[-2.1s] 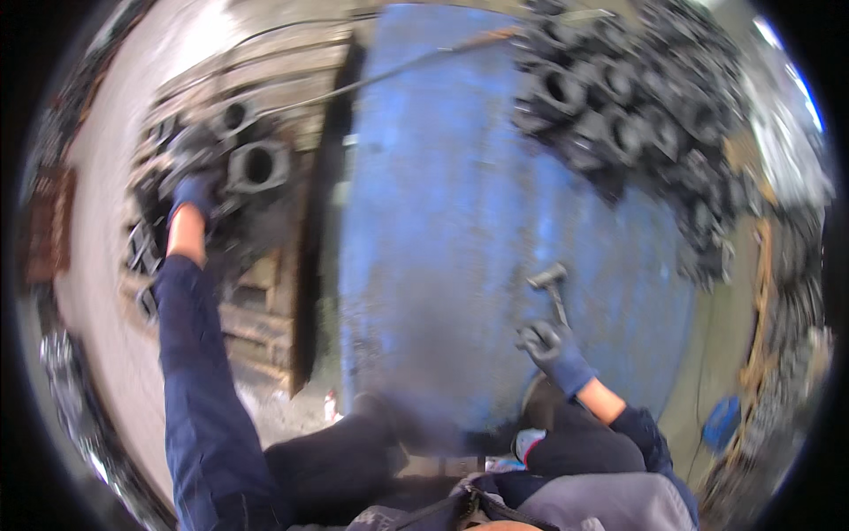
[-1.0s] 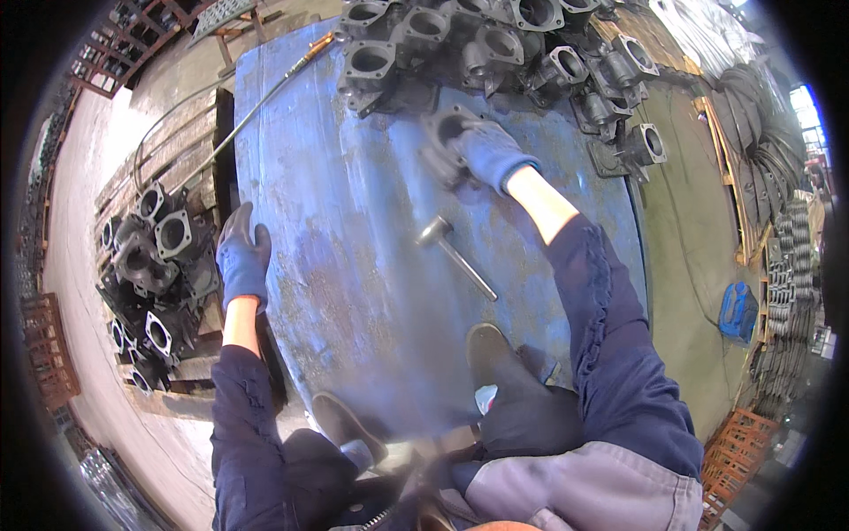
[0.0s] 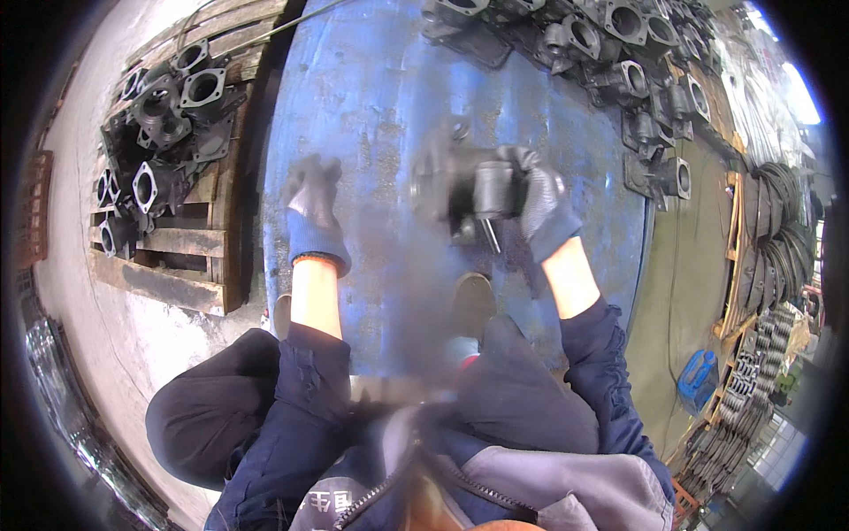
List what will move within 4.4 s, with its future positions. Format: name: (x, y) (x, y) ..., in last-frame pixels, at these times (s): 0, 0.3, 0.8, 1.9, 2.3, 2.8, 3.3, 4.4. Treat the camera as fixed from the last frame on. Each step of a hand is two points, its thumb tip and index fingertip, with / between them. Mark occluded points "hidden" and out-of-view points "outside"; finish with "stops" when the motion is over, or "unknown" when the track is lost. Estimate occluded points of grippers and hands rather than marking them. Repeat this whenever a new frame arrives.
dark cast metal housing with square flange: (464, 183) (432, 190) (402, 258) (392, 244) stops
left hand: (315, 161)/(314, 158) (322, 177)/(327, 175) (325, 222)/(325, 219) (351, 199)/(338, 199) (179, 286)/(172, 289) (313, 404)/(313, 407) (288, 374)/(286, 374) (349, 307)/(357, 291)
right hand: (525, 153)/(503, 156) (474, 165)/(459, 158) (398, 308)/(398, 303) (448, 248)/(444, 252) (444, 276)/(469, 272) (512, 234)/(517, 227) (571, 290)/(576, 301) (509, 354)/(519, 355)

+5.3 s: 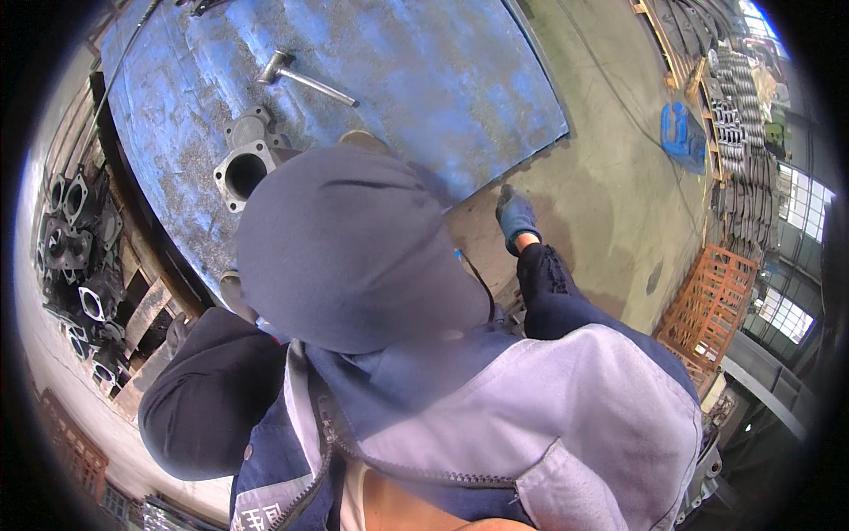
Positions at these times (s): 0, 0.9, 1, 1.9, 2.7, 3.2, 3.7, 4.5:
small flat metal scraper blade: hidden hidden hidden (201, 312) (213, 322) (99, 265) (281, 91) (292, 131)
left hand: (318, 262)/(323, 259) (313, 297)/(316, 297) (305, 299)/(309, 299) (254, 341)/(253, 341) (259, 340)/(260, 339) (136, 315)/(138, 303) (256, 195)/(262, 205) (263, 188)/(268, 197)
right hand: (504, 196)/(505, 189) (520, 182)/(513, 186) (532, 152)/(527, 154) (206, 305)/(203, 302) (220, 313)/(219, 309) (89, 257)/(112, 247) (299, 78)/(288, 90) (301, 127)/(285, 126)

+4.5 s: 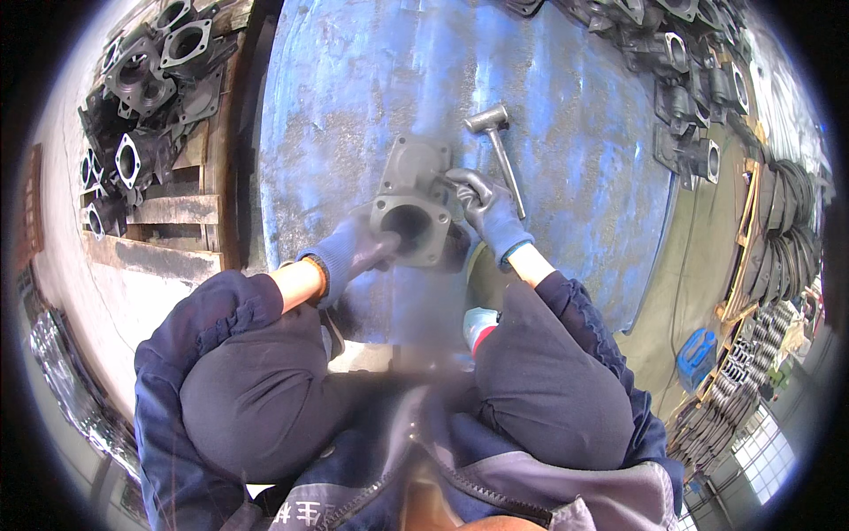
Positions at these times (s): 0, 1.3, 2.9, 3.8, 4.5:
dark cast metal housing with square flange: (414, 206) (414, 206) (419, 198) (576, 223) (547, 220)
small flat metal scraper blade: (451, 185) (447, 177) hidden (636, 195) (630, 202)
left hand: (405, 237)/(395, 236) (402, 236)/(395, 241) (360, 195)/(363, 185) (508, 200)/(504, 210) (474, 210)/(471, 197)
right hand: (462, 189)/(449, 174) (456, 179)/(458, 179) (459, 203)/(461, 190) (609, 223)/(609, 219) (621, 227)/(608, 227)

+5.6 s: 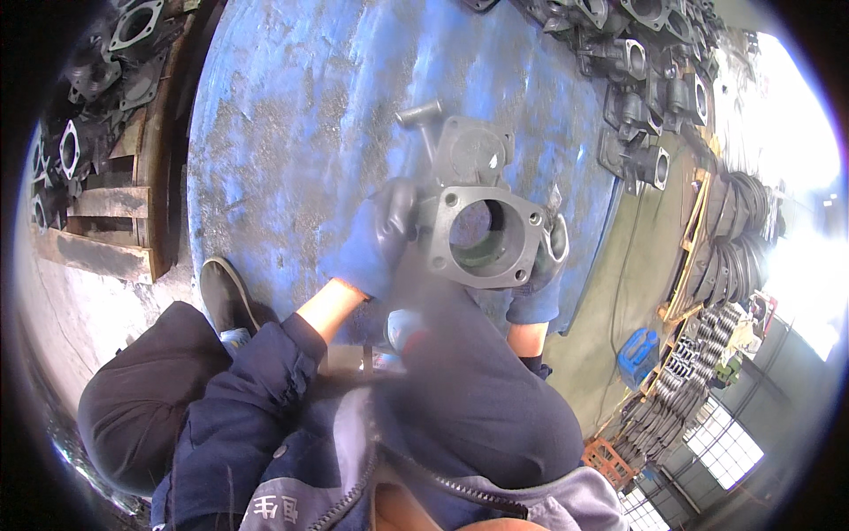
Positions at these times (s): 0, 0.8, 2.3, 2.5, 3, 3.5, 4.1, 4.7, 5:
dark cast metal housing with square flange: (475, 210) (461, 178) (377, 156) (373, 153) (349, 153) (320, 192) (359, 171) stops
small flat metal scraper blade: (553, 202) (547, 173) (468, 148) (464, 149) (461, 150) (421, 167) (473, 155) (442, 165) (473, 173)
left hand: (415, 200)/(419, 199) (356, 153)/(378, 158) (324, 179)/(331, 156) (308, 176)/(318, 158) (306, 163)/(294, 157) (329, 177)/(321, 172) (277, 133)/(314, 149) (294, 125)/(313, 139) (340, 221)/(332, 185)
right hand: (534, 219)/(531, 206) (509, 211)/(520, 179) (438, 174)/(438, 161) (430, 175)/(435, 155) (420, 180)/(422, 156) (383, 214)/(378, 187) (446, 171)/(423, 167) (438, 167)/(422, 171) (448, 168)/(427, 172)

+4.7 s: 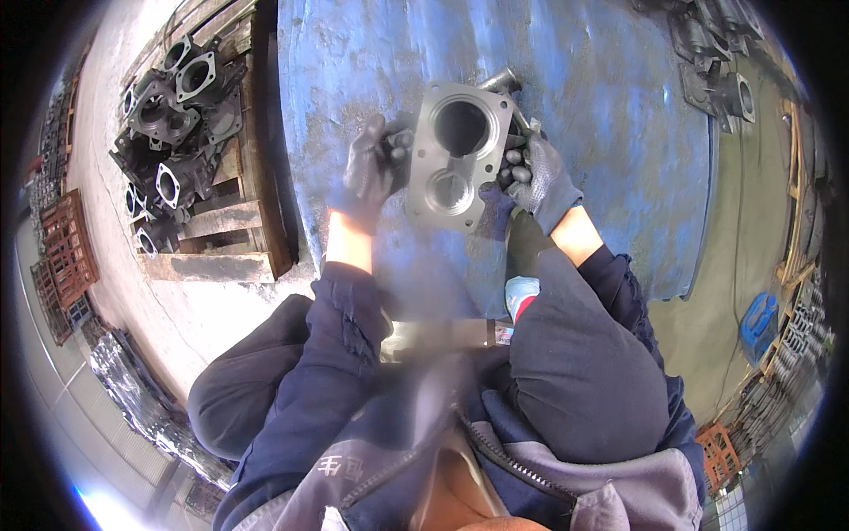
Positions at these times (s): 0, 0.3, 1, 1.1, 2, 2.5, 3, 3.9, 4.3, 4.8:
dark cast metal housing with square flange: (455, 157) (455, 151) (445, 149) (449, 149) (402, 125) (405, 123) (394, 123) (398, 108) stops
steel hammer: (508, 96) (508, 96) (508, 96) (508, 96) (508, 96) (508, 96) (508, 96) (503, 98) (516, 98) (429, 107)
small flat metal scraper blade: (528, 127) (558, 129) (586, 122) (594, 122) (481, 68) (482, 106) (480, 159) (475, 237) stops
left hand: (379, 120)/(401, 128) (440, 195)/(430, 166) (396, 177)/(380, 165) (400, 169)/(375, 152) (376, 163)/(365, 136) (378, 154)/(371, 127) (378, 151)/(372, 127) (371, 138)/(367, 112) (370, 138)/(361, 110) (373, 135)/(371, 110)
right hand: (529, 132)/(514, 139) (537, 131)/(519, 139) (557, 127)/(543, 124) (564, 127)/(550, 124) (463, 97)/(446, 88) (459, 145)/(454, 127) (432, 117)/(455, 100) (513, 117)/(521, 115) (516, 109)/(518, 111) (442, 115)/(430, 138)

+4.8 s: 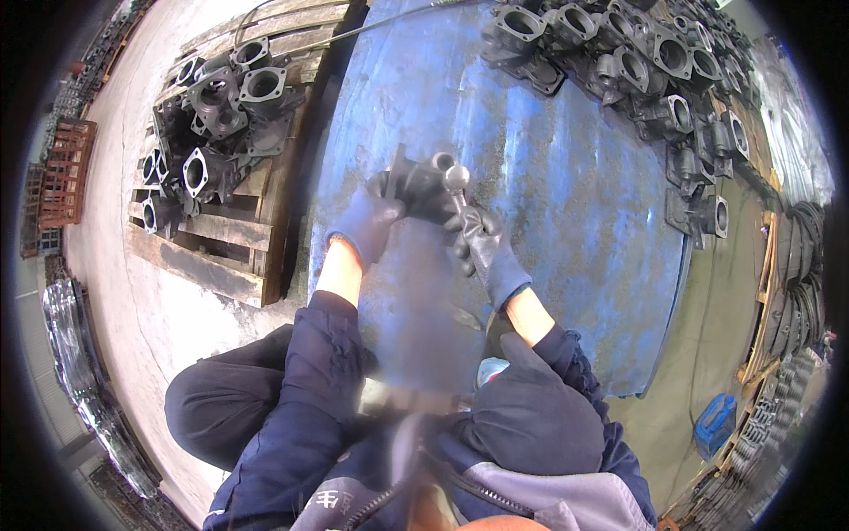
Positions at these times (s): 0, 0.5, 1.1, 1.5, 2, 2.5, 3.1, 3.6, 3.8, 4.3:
dark cast metal housing with square flange: (424, 186) (420, 188) (417, 189) (416, 187) (421, 187) (422, 186) (434, 190) (434, 220) stops
steel hammer: (460, 196) (462, 186) (459, 186) (449, 186) (463, 190) (506, 121) (480, 147) (560, 248) (541, 244) (533, 263)
left hand: (402, 206)/(405, 183) (395, 209)/(403, 186) (393, 204)/(403, 185) (385, 208)/(396, 190) (388, 204)/(395, 185) (387, 205)/(396, 189) (409, 200)/(414, 177) (439, 242)/(455, 232) (413, 210)/(420, 190) (389, 241)/(392, 240)
right hand: (467, 206)/(450, 222) (470, 201)/(454, 216) (463, 199)/(450, 219) (457, 204)/(446, 214) (474, 202)/(466, 209) (488, 109)/(475, 104) (449, 155)/(448, 140) (540, 229)/(539, 225) (522, 238)/(517, 235) (511, 254)/(509, 252)

